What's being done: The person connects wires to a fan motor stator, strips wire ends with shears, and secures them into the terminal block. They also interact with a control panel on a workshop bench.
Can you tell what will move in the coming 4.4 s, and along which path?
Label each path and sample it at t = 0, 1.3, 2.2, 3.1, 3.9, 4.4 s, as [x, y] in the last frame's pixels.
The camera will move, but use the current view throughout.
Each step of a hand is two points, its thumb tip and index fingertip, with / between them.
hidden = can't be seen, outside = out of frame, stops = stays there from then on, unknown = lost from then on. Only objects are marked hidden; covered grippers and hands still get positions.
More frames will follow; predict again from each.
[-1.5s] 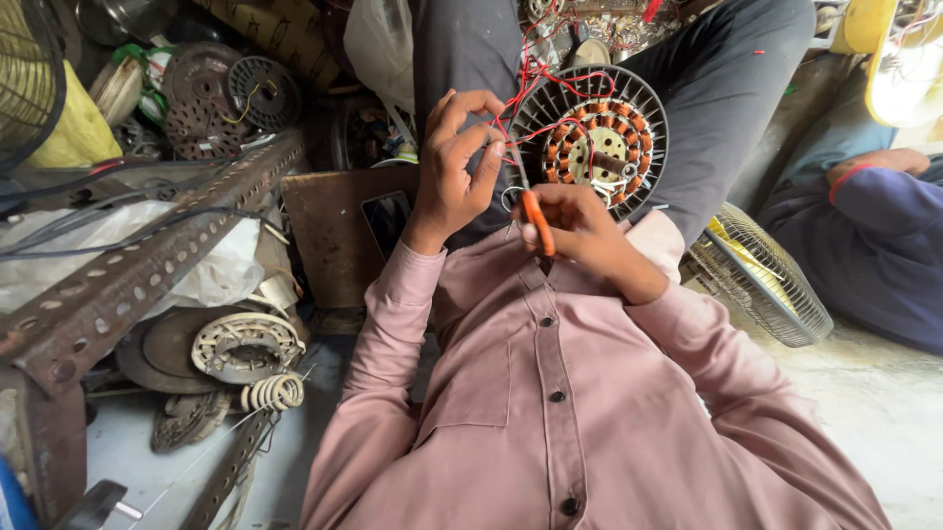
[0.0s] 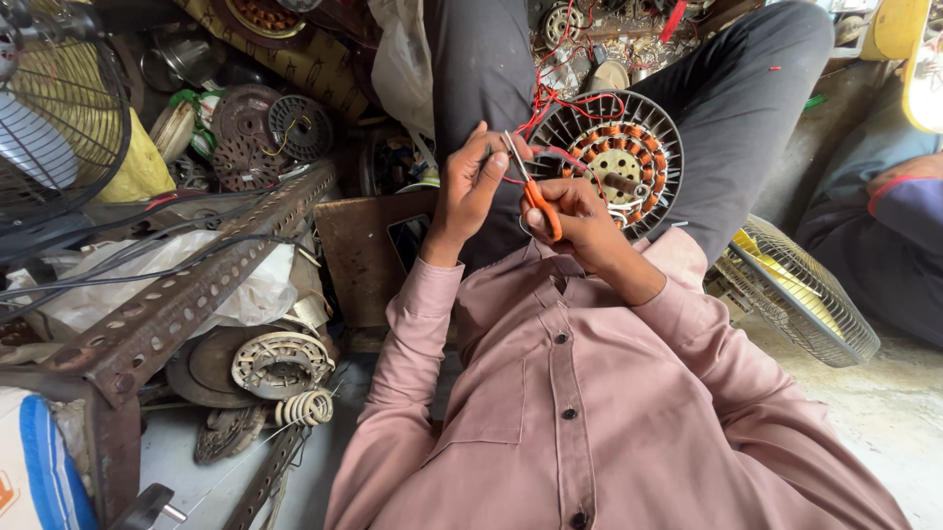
orange-handled scissors: [535, 194] [596, 228] [654, 185] [689, 181] stops
long tangled red wire: [548, 100] [553, 99] [502, 30] outside outside outside
left hand: [503, 153]/[507, 168] [498, 147]/[501, 158] outside outside outside outside/[664, 15]
right hand: [528, 215]/[530, 224] [608, 268]/[596, 222] [658, 226]/[664, 210] outside [647, 20]/[653, 12] outside

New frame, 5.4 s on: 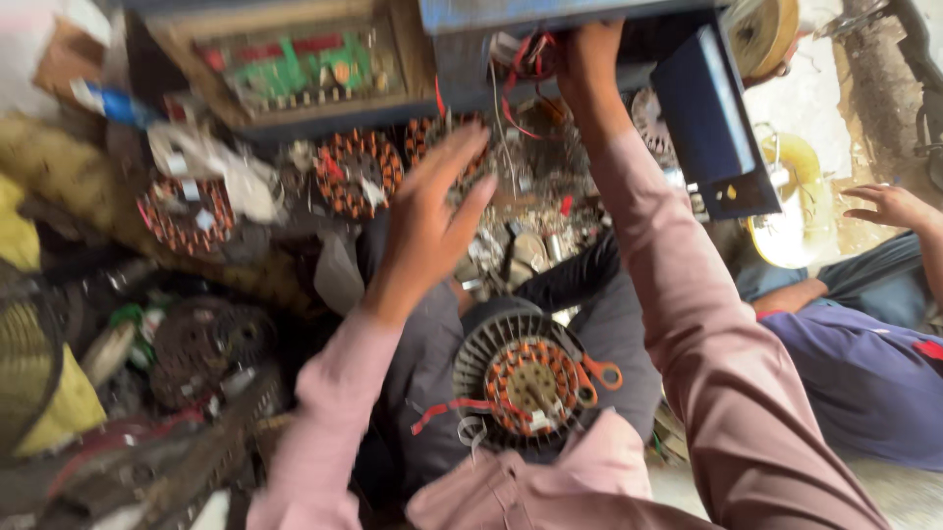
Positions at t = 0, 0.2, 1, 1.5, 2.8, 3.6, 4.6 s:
left hand: [485, 185]/[478, 147] [405, 274]/[404, 259] [348, 359]/[349, 349] [362, 359]/[360, 354] [340, 389]/[339, 386] [372, 387]/[373, 384] [476, 423]/[469, 412]
right hand: [562, 2]/outside outside [519, 147]/[524, 133] [589, 2]/outside [520, 251]/[528, 240] [415, 207]/[411, 195] [547, 317]/[543, 307]

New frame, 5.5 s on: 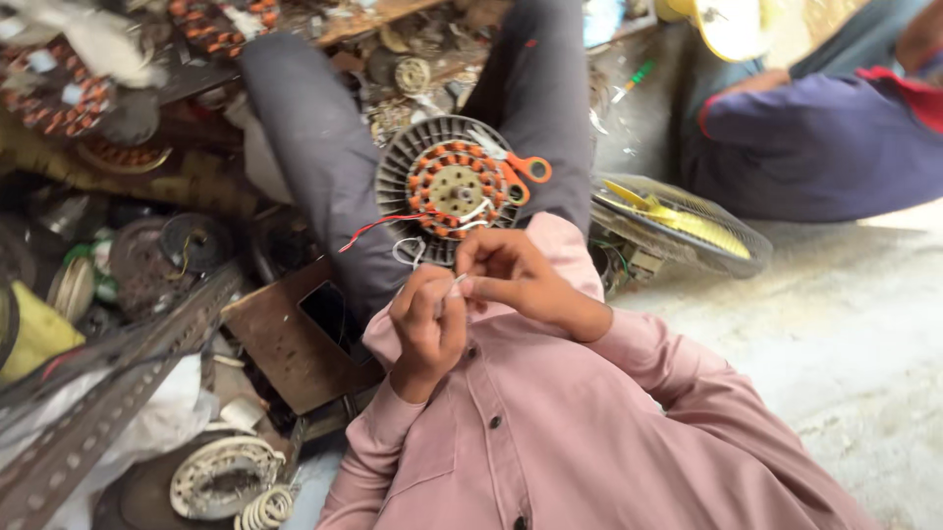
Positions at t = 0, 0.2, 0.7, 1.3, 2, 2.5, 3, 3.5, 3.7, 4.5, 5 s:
small white insulation paper piece: [455, 287] [459, 292] [460, 278] [477, 281] [481, 289] [473, 273] [469, 268] [473, 268] [470, 275] [463, 276] [462, 286]
left hand: [457, 283]/[452, 284] [457, 286]/[450, 286] [457, 282]/[448, 275] [466, 284]/[459, 283] [474, 291]/[468, 299] [458, 275]/[455, 280] [462, 267]/[464, 269] [461, 270]/[457, 268] [467, 280]/[464, 278] [466, 288]/[465, 280] [458, 284]/[454, 285]
right hand: [464, 287]/[469, 279] [471, 290]/[480, 286] [471, 280]/[471, 274] [489, 274]/[484, 271] [498, 289]/[502, 289] [484, 274]/[485, 269] [486, 268]/[479, 258] [483, 273]/[480, 264] [481, 276]/[476, 272] [472, 284]/[464, 274] [478, 286]/[469, 279]

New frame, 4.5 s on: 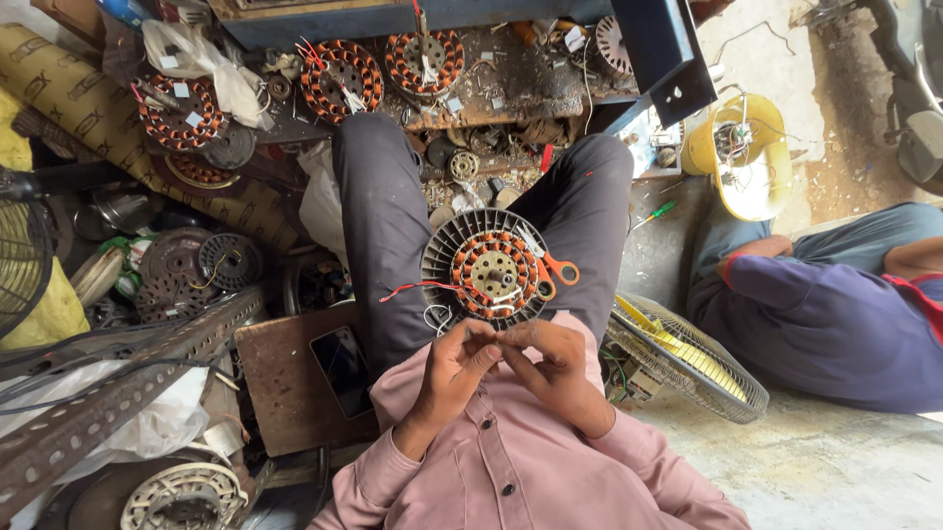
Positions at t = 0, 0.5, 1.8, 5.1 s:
orange-handled scissors: [547, 262] [547, 262] [514, 352] [550, 88]
small white insulation paper piece: [498, 337] [495, 346] [487, 317] hidden
left hand: [496, 349]/[495, 341] [495, 343]/[490, 343] [487, 317]/[483, 309] [405, 286]/[398, 281]
right hand: [505, 346]/[503, 335] [507, 350]/[501, 341] [521, 387]/[500, 342] [561, 86]/[562, 81]

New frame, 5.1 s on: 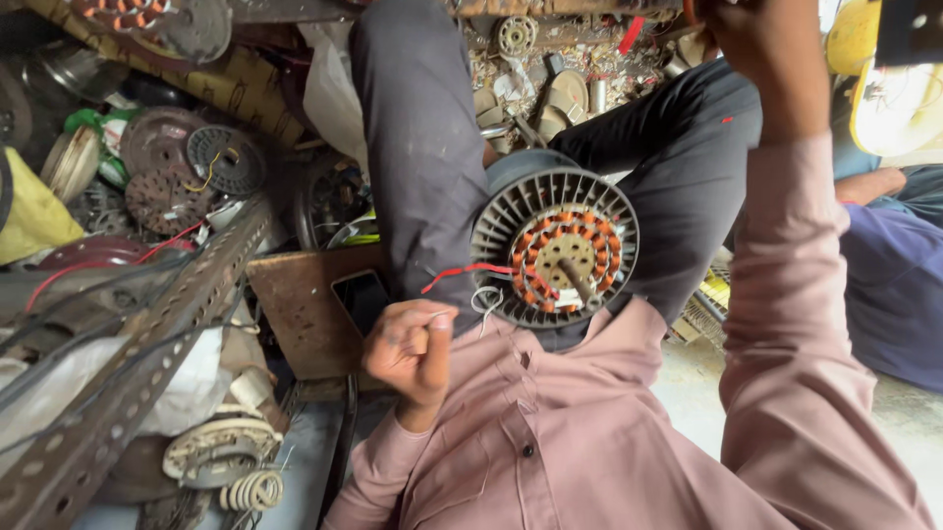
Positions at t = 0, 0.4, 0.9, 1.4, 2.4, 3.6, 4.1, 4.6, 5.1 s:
orange-handled scissors: [695, 18] [705, 243] [687, 259] [672, 266] [621, 293] [610, 309] stops
small white insulation paper piece: hidden [530, 366] [555, 340] [555, 349] hidden hidden hidden hidden hidden
left hand: [438, 316]/[430, 312] [525, 362]/[520, 359] [544, 346]/[535, 345] [545, 356]/[535, 346] outside outside outside outside outside
right hand: [711, 13]/[715, 1] [695, 276]/[691, 233] [679, 306]/[672, 267] [652, 305]/[663, 270] [611, 337]/[619, 330] outside outside outside outside

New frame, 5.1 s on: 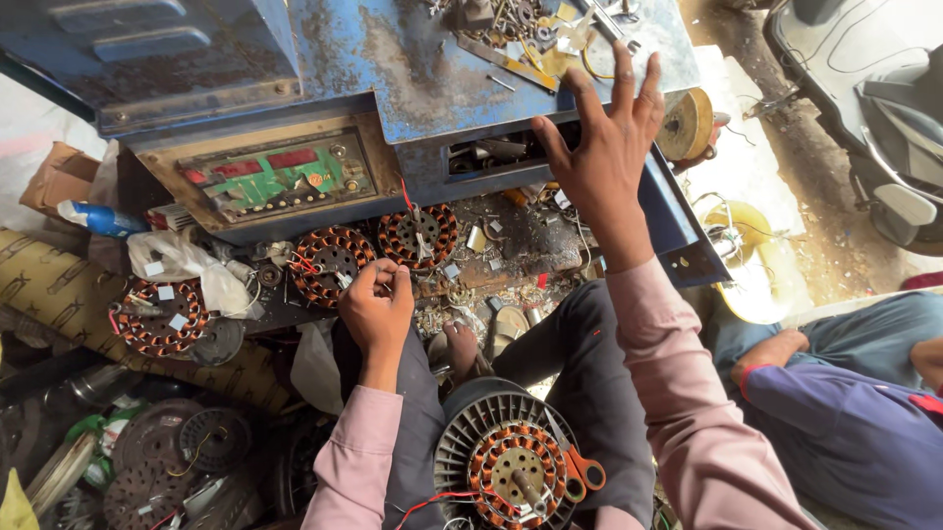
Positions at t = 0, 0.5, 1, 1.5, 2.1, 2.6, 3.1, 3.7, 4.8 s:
orange-handled scissors: [573, 461] [573, 461] [573, 461] [573, 468] [598, 462] outside outside outside outside
yellow-brown square sheet: [560, 62] [590, 85] [477, 304] [451, 337] outside outside outside outside outside
left hand: [402, 266]/[396, 268] [404, 271]/[401, 273] [484, 319]/[487, 318] [449, 325]/[459, 312] outside/[474, 492] outside outside outside outside
right hand: [537, 121]/[570, 83] [605, 100]/[607, 96] [500, 316]/[497, 302] outside/[577, 501] [606, 503]/[608, 463] outside outside outside outside

